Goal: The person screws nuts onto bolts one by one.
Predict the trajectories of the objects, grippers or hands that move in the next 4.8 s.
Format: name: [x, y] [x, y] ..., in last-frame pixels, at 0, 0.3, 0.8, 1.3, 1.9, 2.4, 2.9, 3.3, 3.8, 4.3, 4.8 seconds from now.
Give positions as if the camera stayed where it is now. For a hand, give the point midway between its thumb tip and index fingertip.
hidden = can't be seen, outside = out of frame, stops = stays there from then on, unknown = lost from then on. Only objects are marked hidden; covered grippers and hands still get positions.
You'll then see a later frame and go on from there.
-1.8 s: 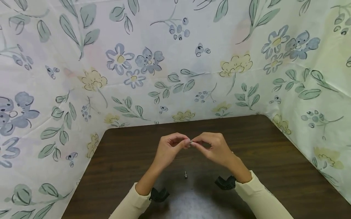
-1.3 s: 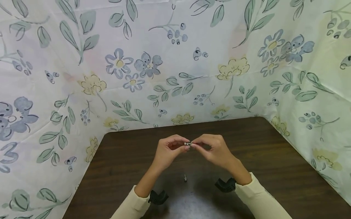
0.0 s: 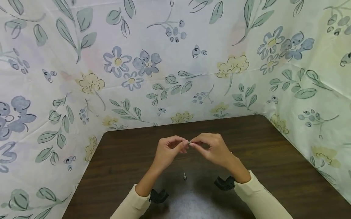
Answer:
silver bolt with nut: [189, 144] [188, 142] [187, 142] [188, 143] [189, 143] [186, 143] [184, 148] [183, 153] [183, 158] stops
left hand: [186, 144] [187, 141] [187, 143] [186, 140] [186, 143] [184, 144] [182, 149] [181, 154] [181, 159] [182, 160] [185, 155]
right hand: [190, 146] [190, 146] [191, 145] [191, 146] [190, 145] [188, 145] [185, 150] [184, 155] [184, 160] [185, 160] [188, 157]

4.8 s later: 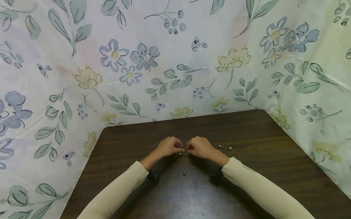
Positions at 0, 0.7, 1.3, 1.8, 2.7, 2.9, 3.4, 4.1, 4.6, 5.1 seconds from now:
silver bolt: [221, 146] [221, 146] [221, 146] [221, 146] [222, 148] [222, 148] [214, 142] [191, 132] [190, 130] [190, 129]
silver hex nut: [230, 148] [230, 148] [230, 148] [230, 148] [230, 148] [230, 148] [226, 142] [219, 133] [203, 129] [195, 129]
left hand: [184, 151] [201, 141] [211, 143] [217, 146] [221, 150] [220, 149] [213, 142] [190, 132] [189, 130] [186, 128]
right hand: [188, 153] [206, 145] [222, 142] [231, 145] [231, 149] [230, 149] [229, 150] [220, 135] [205, 130] [197, 130]

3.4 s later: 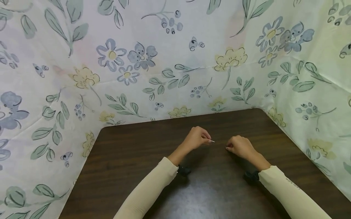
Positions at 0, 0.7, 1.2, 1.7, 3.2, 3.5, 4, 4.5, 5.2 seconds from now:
silver bolt: [212, 141] [190, 132] [188, 129] [188, 128] [190, 129] stops
silver hex nut: [224, 141] [217, 132] [201, 128] [193, 128] stops
left hand: [211, 141] [188, 131] [187, 129] [184, 128] [188, 129] stops
right hand: [227, 149] [218, 134] [203, 129] [194, 129] [192, 130] [192, 131] [192, 131] [191, 131] [195, 131]

